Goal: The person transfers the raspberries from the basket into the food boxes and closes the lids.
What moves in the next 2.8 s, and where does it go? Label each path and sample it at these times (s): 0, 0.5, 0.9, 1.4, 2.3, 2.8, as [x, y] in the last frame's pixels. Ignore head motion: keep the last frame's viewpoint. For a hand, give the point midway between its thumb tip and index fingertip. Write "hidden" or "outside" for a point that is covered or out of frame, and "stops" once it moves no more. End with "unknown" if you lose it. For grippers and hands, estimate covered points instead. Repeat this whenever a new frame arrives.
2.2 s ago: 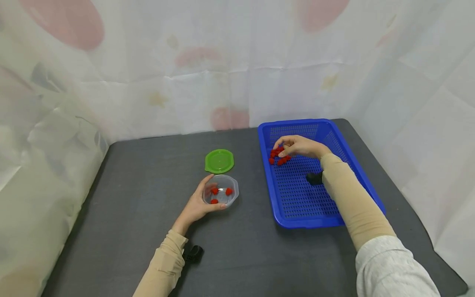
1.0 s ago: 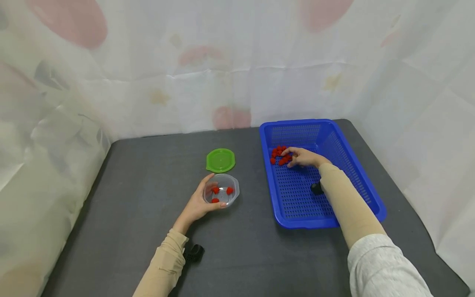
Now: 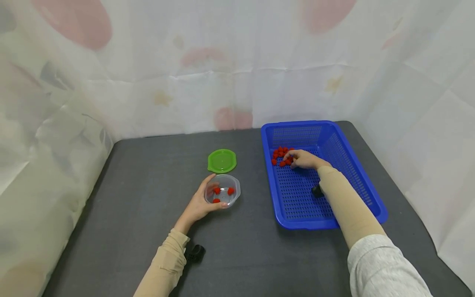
red raspberry: [288, 162] [288, 161] [288, 155] [284, 148] [271, 139] [251, 142]
right hand: [283, 164] [284, 162] [284, 157] [280, 150] [266, 141] [245, 144]

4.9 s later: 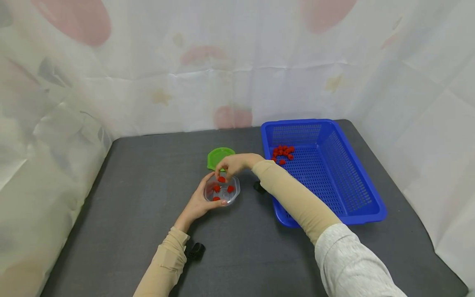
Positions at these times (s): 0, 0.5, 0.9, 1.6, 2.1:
right hand: [216, 181] [218, 182] [217, 181] [221, 170] [241, 157]

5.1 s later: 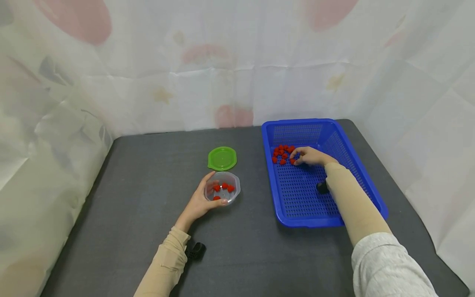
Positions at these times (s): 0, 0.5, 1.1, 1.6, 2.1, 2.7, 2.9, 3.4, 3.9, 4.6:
red raspberry: [293, 162] [294, 162] [287, 155] [276, 148] [262, 147] [238, 148] [230, 153] [220, 166] [216, 175] [215, 181]
right hand: [288, 162] [289, 163] [283, 156] [271, 148] [256, 146] [232, 149] [224, 153] [214, 165] [210, 177] [209, 182]

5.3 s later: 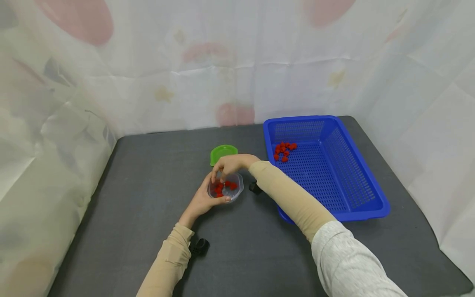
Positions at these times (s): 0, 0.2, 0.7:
right hand: [210, 183] [210, 182] [210, 171]

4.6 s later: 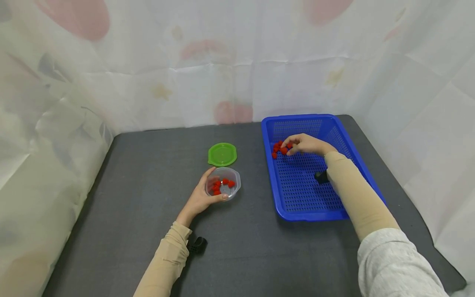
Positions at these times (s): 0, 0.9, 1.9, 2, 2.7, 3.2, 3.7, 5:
red raspberry: [284, 150] [264, 142] [271, 199] stops
right hand: [280, 151] [260, 143] [239, 153] [239, 153] [249, 147] [246, 162] [248, 168] [259, 161]

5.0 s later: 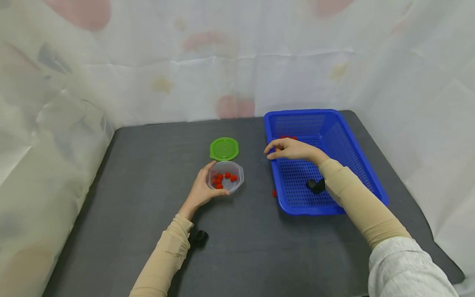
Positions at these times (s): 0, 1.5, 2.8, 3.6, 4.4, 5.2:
red raspberry: [275, 194] [275, 194] [265, 188] [252, 176] [227, 172] [231, 187]
left hand: [216, 177] [270, 195] [263, 190] [251, 180] [223, 175] [217, 174]
right hand: [262, 156] [265, 145] [278, 144] [280, 146] [281, 149] [281, 150]

